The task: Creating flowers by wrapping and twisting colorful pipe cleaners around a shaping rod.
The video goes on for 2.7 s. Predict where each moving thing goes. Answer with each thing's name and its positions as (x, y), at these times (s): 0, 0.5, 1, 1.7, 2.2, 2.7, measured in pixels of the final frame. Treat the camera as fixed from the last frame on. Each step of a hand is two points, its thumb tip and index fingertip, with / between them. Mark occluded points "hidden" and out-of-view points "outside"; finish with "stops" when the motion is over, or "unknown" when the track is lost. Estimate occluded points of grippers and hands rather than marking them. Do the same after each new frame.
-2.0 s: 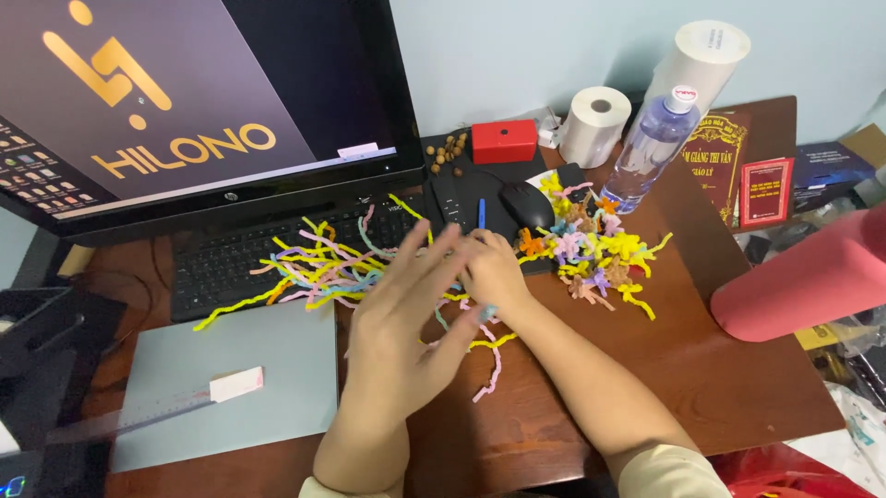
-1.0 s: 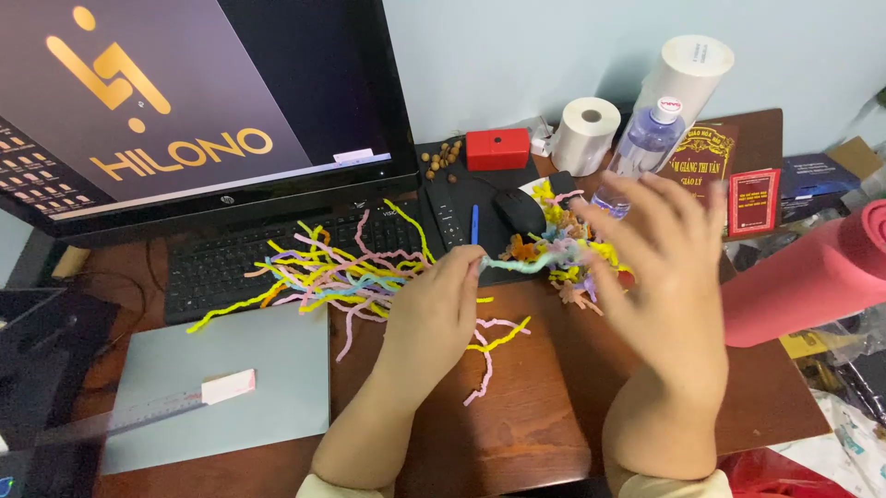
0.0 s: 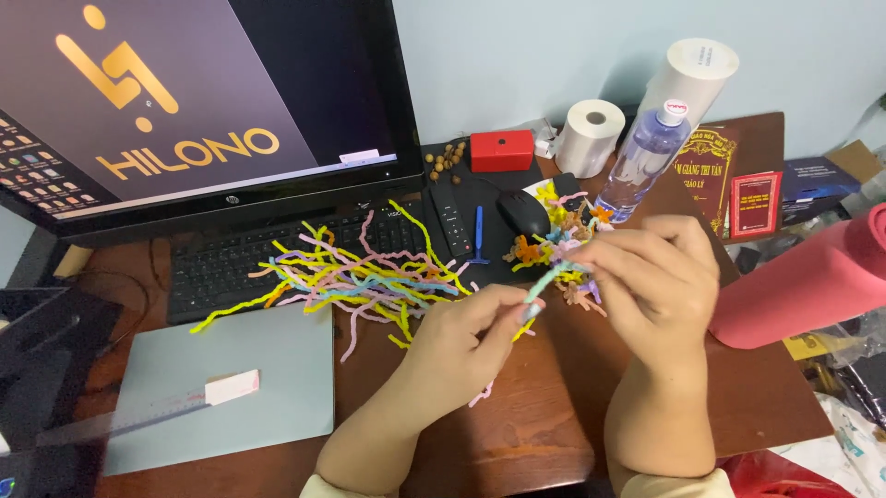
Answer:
mint green pipe cleaner: (556, 273) (555, 282) (541, 279) (527, 282) (530, 289) (528, 299)
left hand: (520, 313)/(538, 304) (523, 313)/(533, 302) (522, 311)/(527, 306) (507, 290)/(510, 290) (519, 302)/(526, 290) (523, 307)/(532, 298)
right hand: (595, 247)/(571, 253) (577, 270)/(560, 266) (568, 277)/(554, 270) (549, 288)/(546, 281) (554, 271)/(546, 277) (555, 277)/(543, 283)

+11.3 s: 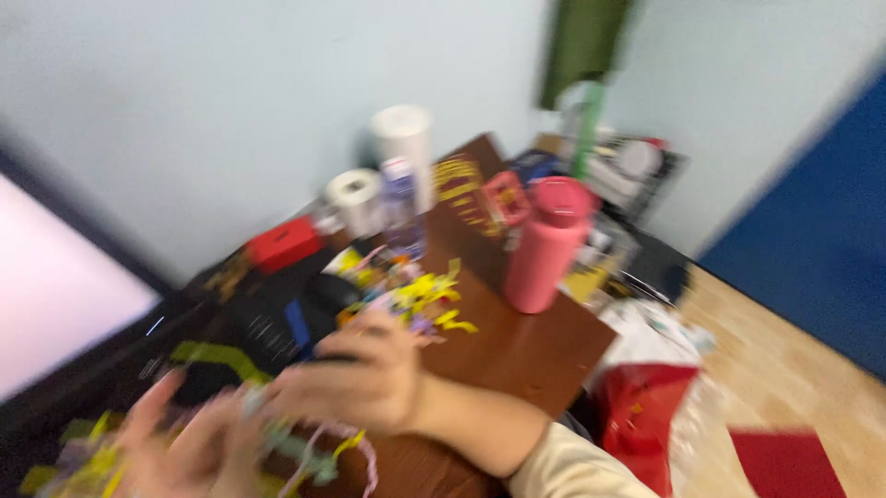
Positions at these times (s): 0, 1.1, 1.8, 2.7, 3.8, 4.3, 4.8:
mint green pipe cleaner: (284, 436) (291, 419) (342, 348) (311, 353) (332, 361) (337, 368) (322, 371)
left hand: (254, 411)/(245, 400) (279, 377)/(194, 336) (288, 385)/(296, 380) (283, 387)/(286, 385) (323, 398)/(325, 382) (326, 397)/(327, 376) (301, 398)/(303, 387)
right hand: (296, 401)/(300, 397) (311, 376)/(311, 376) (310, 377)/(308, 373) (333, 376)/(325, 363) (349, 340)/(346, 340) (354, 345)/(346, 350) (335, 350)/(333, 353)

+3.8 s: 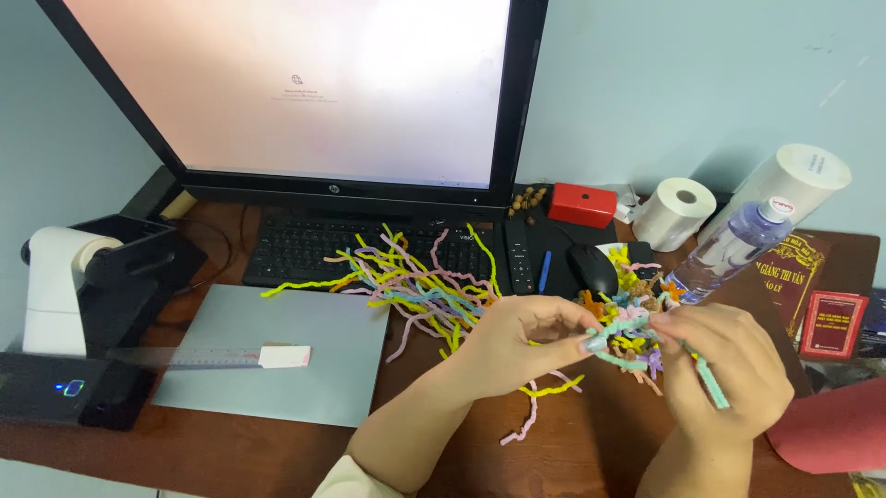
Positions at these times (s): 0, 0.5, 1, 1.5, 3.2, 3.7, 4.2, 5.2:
mint green pipe cleaner: (626, 326) (629, 336) (621, 328) (595, 331) (585, 304) (588, 299) (605, 326) (609, 309)
left hand: (590, 346)/(598, 335) (596, 347)/(605, 333) (585, 332)/(590, 325) (563, 302)/(570, 292) unknown
right hand: (665, 325)/(659, 322) (670, 333)/(659, 331) (648, 322)/(648, 323) (597, 334)/(599, 334) (617, 326)/(590, 317) (627, 333)/(593, 314) (596, 323)/(579, 316) (622, 326)/(622, 311)

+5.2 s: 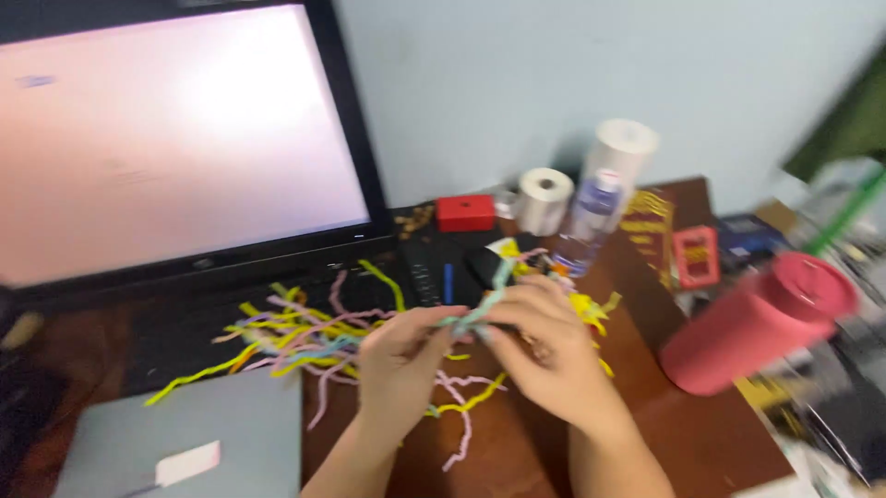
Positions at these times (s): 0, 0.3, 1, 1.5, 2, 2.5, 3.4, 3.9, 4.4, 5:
mint green pipe cleaner: (475, 315) (495, 327) (472, 328) (441, 305) (442, 312) (442, 320) (459, 329) (473, 306) (492, 306) (473, 368)
left hand: (456, 328)/(465, 315) (474, 337)/(483, 328) (459, 331)/(464, 337) (433, 306)/(444, 297) (435, 306)/(437, 306) (439, 316)/(417, 280) (449, 316)/(408, 279) (414, 381)/(444, 386) unknown
right hand: (484, 328)/(479, 315) (498, 326)/(496, 285) (478, 319)/(470, 313) (454, 318)/(454, 315) (477, 320)/(477, 304) (472, 312)/(463, 312) (471, 320)/(463, 317) (484, 305)/(482, 299) (503, 304)/(502, 304) (484, 349)/(477, 346)

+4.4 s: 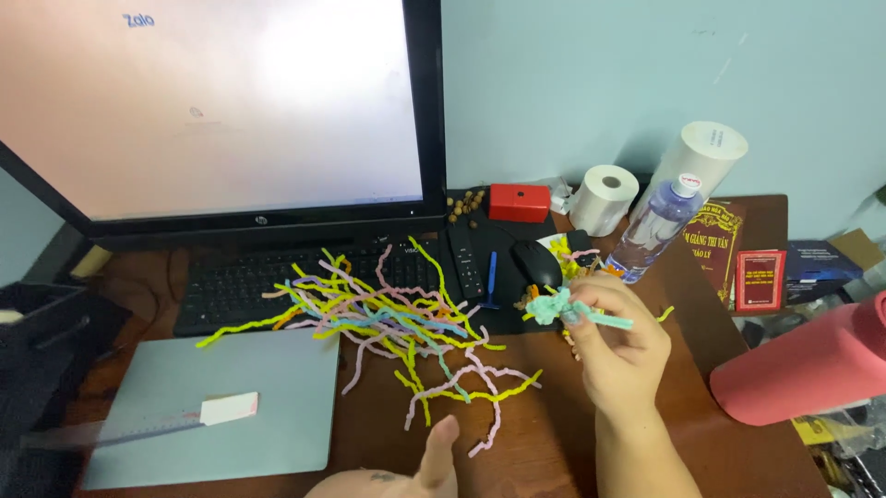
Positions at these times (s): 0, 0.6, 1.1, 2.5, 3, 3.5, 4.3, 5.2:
mint green pipe cleaner: (558, 307) (535, 369) (537, 355) (512, 310) (510, 308) (496, 309) (496, 306) (513, 329)
right hand: (571, 307)/(569, 307) (551, 352)/(540, 347) (548, 347)/(543, 347) (532, 312)/(526, 315) (523, 313)/(521, 305) (532, 316)/(520, 315) (510, 305)/(497, 307) (543, 310)/(529, 312)

